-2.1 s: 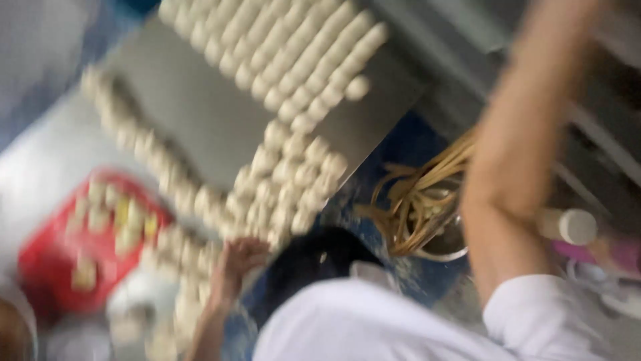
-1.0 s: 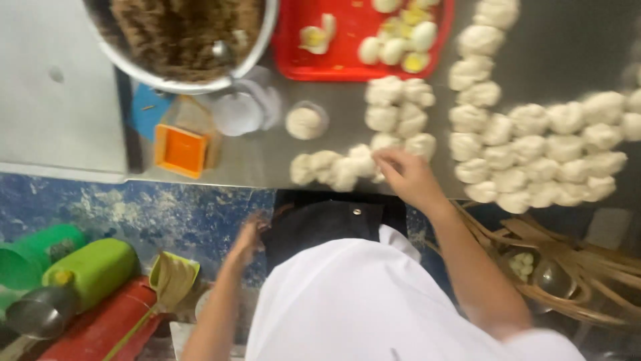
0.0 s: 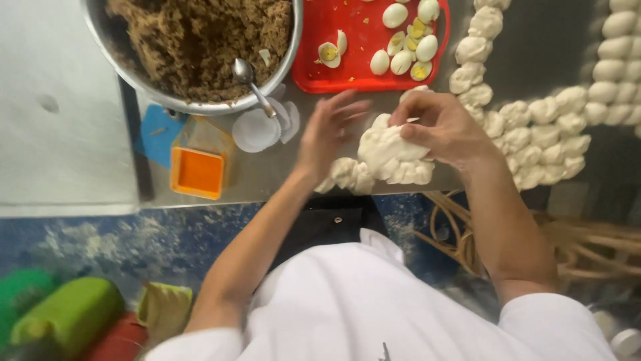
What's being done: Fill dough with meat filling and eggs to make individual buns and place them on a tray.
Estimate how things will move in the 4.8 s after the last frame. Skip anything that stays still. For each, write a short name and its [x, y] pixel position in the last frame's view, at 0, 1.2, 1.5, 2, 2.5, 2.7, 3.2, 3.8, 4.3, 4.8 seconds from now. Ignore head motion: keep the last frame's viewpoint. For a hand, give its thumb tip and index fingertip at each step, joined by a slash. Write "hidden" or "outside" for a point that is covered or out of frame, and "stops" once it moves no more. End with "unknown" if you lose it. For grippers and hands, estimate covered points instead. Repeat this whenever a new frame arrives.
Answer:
white dough piece (bun): [387, 146] [249, 136] [208, 156] [213, 166] [195, 135] [197, 135] [214, 104] [193, 76] [194, 88] [241, 110]
metal spoon: [252, 85] [252, 85] [252, 85] [258, 78] [243, 83] [253, 89] [249, 79] [238, 68] [255, 68] [257, 69]
boiled egg half with yolk: [327, 52] [327, 52] [327, 52] [327, 52] [327, 52] [327, 52] [327, 52] [327, 52] [327, 52] [332, 64]
left hand: [318, 105]/[351, 94] [208, 74]/[275, 64] [149, 110]/[197, 74] [200, 166]/[219, 145] [193, 133]/[196, 123] [198, 133]/[199, 122] [187, 95]/[210, 86] [180, 69]/[185, 54] [188, 80]/[191, 69] [240, 113]/[238, 93]
right hand: [396, 130]/[397, 123] [244, 160]/[231, 110] [236, 156]/[243, 140] [263, 99]/[279, 86] [253, 85]/[249, 84] [256, 87]/[252, 86] [255, 92]/[249, 86] [245, 93]/[226, 64] [258, 92]/[251, 67] [333, 61]/[335, 52]

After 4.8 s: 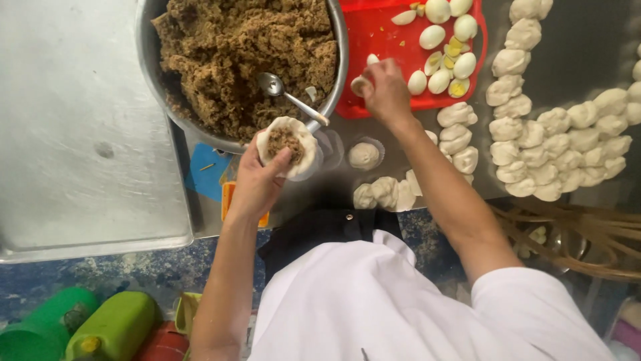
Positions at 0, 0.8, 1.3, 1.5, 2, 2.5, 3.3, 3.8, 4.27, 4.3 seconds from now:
white dough piece (bun): [286, 146] [325, 132] [358, 114] [386, 99] [391, 93] [363, 133] [341, 138] [350, 159] [352, 166] [352, 165]
boiled egg half with yolk: [361, 86] [353, 110] [407, 89] [414, 79] [399, 96] [363, 136] [341, 147] [348, 152] hidden hidden
left hand: [288, 151]/[281, 128] [318, 129]/[321, 109] [362, 109]/[362, 94] [389, 90]/[389, 81] [393, 98]/[391, 75] [364, 141]/[364, 105] [345, 152]/[335, 114] [356, 162]/[359, 133] [350, 172]/[361, 141] [350, 174]/[362, 143]
right hand: [364, 84]/[366, 75] [364, 122]/[352, 98] [404, 95]/[413, 85] [416, 82]/[427, 75] [405, 107]/[413, 90] [390, 139]/[388, 124] [367, 144]/[377, 128] [369, 158]/[372, 148] [362, 173]/[360, 158] [361, 176]/[359, 162]

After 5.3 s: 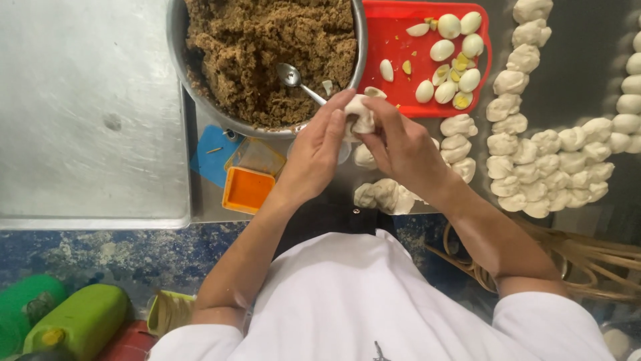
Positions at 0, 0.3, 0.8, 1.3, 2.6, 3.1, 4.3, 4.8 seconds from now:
white dough piece (bun): [360, 115] [344, 123] [352, 138] [352, 144] [344, 134] [312, 136] [368, 150] [368, 150]
white dough piece (bun): hidden hidden hidden hidden hidden [423, 137] [428, 151] [361, 150]
round white paper liner: hidden hidden hidden hidden hidden [308, 142] [370, 156] [370, 156]
left hand: [336, 114]/[354, 94] [316, 152]/[335, 93] [329, 142]/[357, 115] [326, 117]/[375, 109] [328, 130]/[346, 109] [276, 167]/[295, 168] [338, 119]/[367, 118] [326, 101]/[379, 82]
right hand: [362, 129]/[372, 112] [372, 135]/[366, 115] [368, 146]/[370, 131] [363, 151]/[369, 138] [353, 157]/[356, 110] [318, 151]/[301, 137] [433, 147]/[431, 137] [362, 113]/[412, 58]

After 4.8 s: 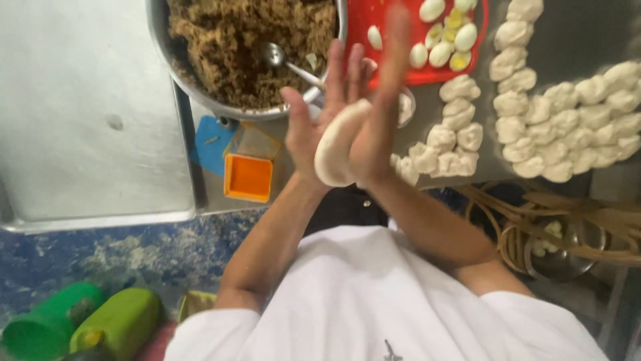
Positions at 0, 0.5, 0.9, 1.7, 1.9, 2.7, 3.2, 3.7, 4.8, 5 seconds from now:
white dough piece (bun): [339, 143] [307, 166] [277, 161] [257, 148] [256, 151] [207, 108] [268, 94] [259, 81] [308, 95] [308, 97]
metal spoon: [292, 67] [292, 67] [281, 76] [272, 95] [285, 92] [268, 85] [269, 72] [270, 56] [268, 74] [268, 74]
boiled egg wedge: [375, 37] [375, 37] [375, 37] [375, 37] [375, 37] [375, 37] [375, 37] [375, 37] [319, 96] [309, 102]
left hand: [294, 95]/[351, 68] [251, 112]/[304, 85] [279, 163]/[285, 159] [252, 147]/[251, 136] [252, 150]/[252, 138] [189, 99]/[197, 87] [237, 81]/[255, 73] [254, 69]/[249, 56] [287, 87]/[302, 70] [314, 108]/[307, 76]
right hand: [328, 105]/[375, 40] [318, 156]/[313, 130] [296, 92]/[306, 86] [299, 99]/[289, 98] [306, 95]/[301, 94] [298, 90]/[287, 85] [307, 88]/[292, 74] [314, 98]/[304, 68] [331, 102]/[329, 82] [320, 112]/[325, 97]

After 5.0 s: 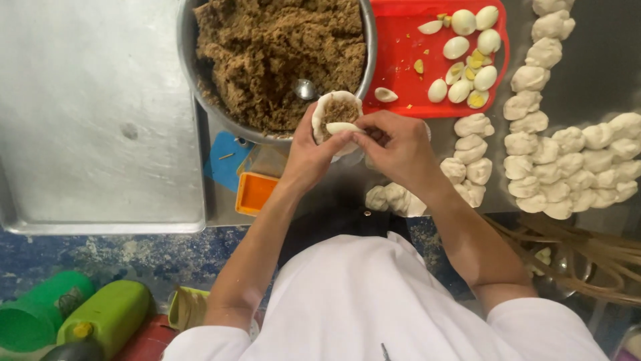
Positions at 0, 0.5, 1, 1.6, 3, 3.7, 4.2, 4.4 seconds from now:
white dough piece (bun): [338, 118] [336, 138] [328, 129] [346, 138] [362, 167] [356, 149] [345, 154] [347, 160]
boiled egg wedge: [343, 127] [331, 142] [323, 137] [336, 145] hidden hidden hidden hidden
small pale cheese-like slice: hidden hidden [326, 119] [352, 132] hidden hidden hidden hidden
left hand: [346, 132]/[340, 100] [345, 143]/[339, 115] [334, 138]/[327, 108] [349, 144]/[346, 114] [364, 174]/[378, 146] [335, 135]/[357, 123] [333, 171]/[348, 127] [331, 171]/[349, 135]
right hand: [352, 137]/[358, 123] [359, 148]/[361, 138] [359, 137]/[363, 120] [371, 143]/[379, 127] [366, 178]/[367, 161] [356, 155]/[363, 136] [368, 157]/[363, 146] [366, 162]/[369, 145]

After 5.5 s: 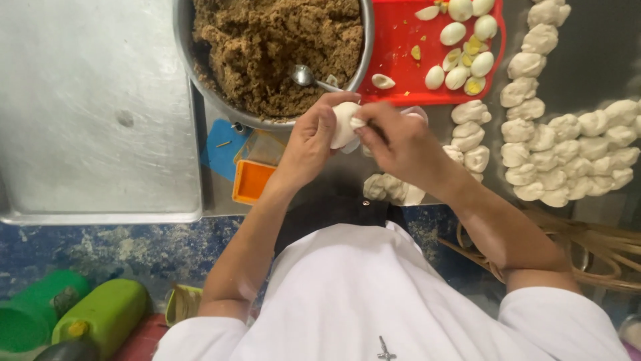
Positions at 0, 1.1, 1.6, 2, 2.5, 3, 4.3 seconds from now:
white dough piece (bun): [346, 125] [350, 119] [349, 154] [331, 143] [329, 139] [336, 169] [336, 169]
white dough piece (bun): [395, 187] [395, 187] hidden hidden hidden hidden [342, 196]
large metal bowl of meat filling: [272, 47] [272, 47] [272, 47] [272, 47] [272, 47] [286, 48] [269, 27]
round white paper liner: hidden hidden [317, 128] [317, 128] [323, 148] [338, 178] [338, 178]
left hand: [323, 109]/[356, 101] [357, 112]/[354, 96] [333, 128]/[348, 131] [290, 147]/[298, 145] [291, 121]/[314, 114] [274, 117]/[286, 119] [322, 115]/[365, 79]
right hand: [355, 129]/[360, 114] [362, 136]/[362, 127] [347, 170]/[343, 129] [332, 156]/[326, 135] [329, 148]/[327, 124] [382, 164]/[380, 147] [336, 140]/[358, 79]

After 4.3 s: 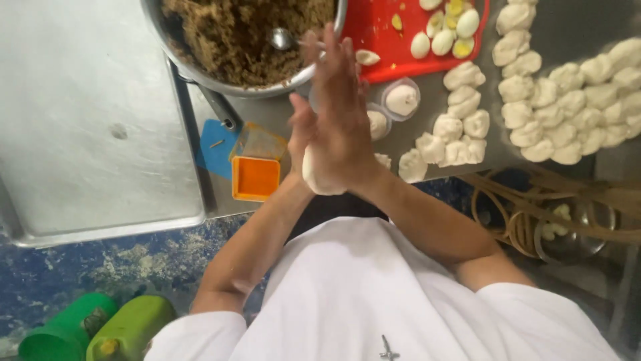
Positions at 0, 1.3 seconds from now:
white dough piece (bun): [320, 170] [257, 140]
metal spoon: [295, 42] [277, 52]
left hand: [294, 92]/[335, 53] [250, 135]/[259, 128]
right hand: [308, 113]/[323, 48] [292, 60]/[306, 55]

